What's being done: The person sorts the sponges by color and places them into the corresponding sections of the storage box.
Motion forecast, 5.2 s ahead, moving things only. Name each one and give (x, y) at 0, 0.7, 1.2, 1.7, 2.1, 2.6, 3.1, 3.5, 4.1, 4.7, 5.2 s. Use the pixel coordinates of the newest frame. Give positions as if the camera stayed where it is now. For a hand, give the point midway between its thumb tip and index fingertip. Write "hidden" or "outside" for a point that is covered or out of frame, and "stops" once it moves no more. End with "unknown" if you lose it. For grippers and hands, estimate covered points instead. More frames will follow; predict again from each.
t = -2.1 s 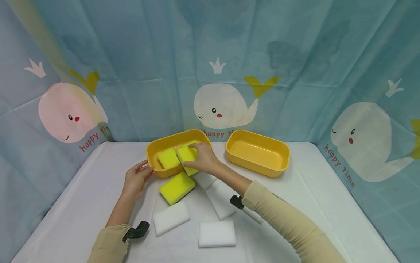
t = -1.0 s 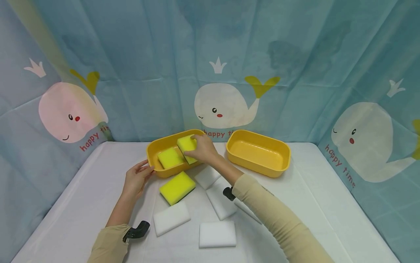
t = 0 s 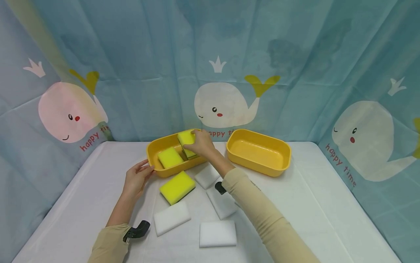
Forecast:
right hand: (183, 139) (185, 139) (185, 139) (182, 143) (179, 148) (177, 155) (171, 165) (170, 173) (167, 181) (170, 187) (174, 187)

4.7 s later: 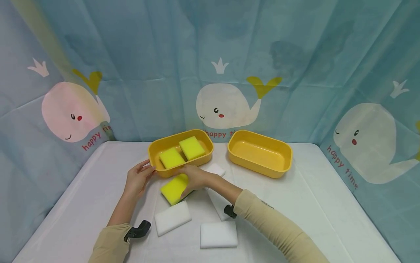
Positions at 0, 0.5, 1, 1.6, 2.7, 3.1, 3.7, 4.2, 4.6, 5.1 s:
yellow sponge with dark scouring side: (177, 188) (176, 189) (177, 187) (179, 185) (183, 181) (182, 178) (180, 170) (179, 164) (175, 160) (172, 158)
right hand: (172, 187) (175, 188) (176, 186) (178, 184) (181, 180) (181, 177) (180, 169) (179, 165) (177, 161) (173, 157)

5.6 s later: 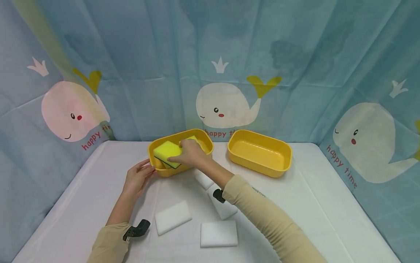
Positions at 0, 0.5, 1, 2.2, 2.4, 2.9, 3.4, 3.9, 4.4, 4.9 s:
right hand: (169, 155) (167, 154) (165, 153) (168, 148) (170, 148) (173, 151) (178, 155) (185, 157) (190, 162) (197, 164)

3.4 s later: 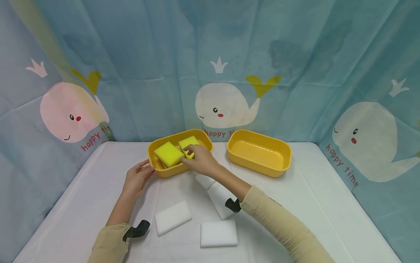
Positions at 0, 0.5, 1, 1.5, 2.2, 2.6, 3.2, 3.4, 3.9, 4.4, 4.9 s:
right hand: (177, 155) (184, 157) (189, 162) (197, 164) (210, 164) (219, 160) (231, 157) (235, 155) (248, 152) (260, 149) (272, 147)

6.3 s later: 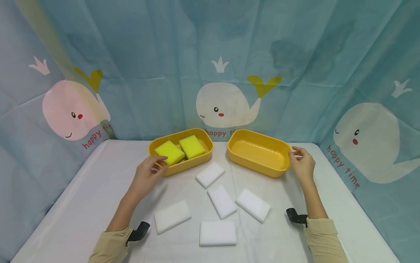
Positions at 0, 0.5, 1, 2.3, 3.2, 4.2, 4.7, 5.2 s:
white sponge: (173, 217) (173, 217) (173, 217) (175, 216) (178, 206) (186, 196) (194, 188) (202, 181)
left hand: (162, 164) (164, 174) (173, 185) (178, 214) (180, 205) (187, 193) (194, 185) (203, 178)

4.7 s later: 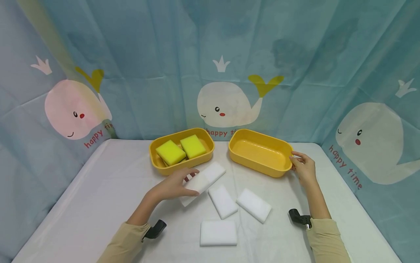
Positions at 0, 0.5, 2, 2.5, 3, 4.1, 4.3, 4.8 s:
white sponge: (194, 188) (202, 181) (227, 164) (234, 156) (239, 152) (244, 146) (245, 144) (248, 139)
left hand: (194, 185) (204, 178) (227, 161) (233, 153) (238, 151) (243, 142) (244, 140) (246, 136)

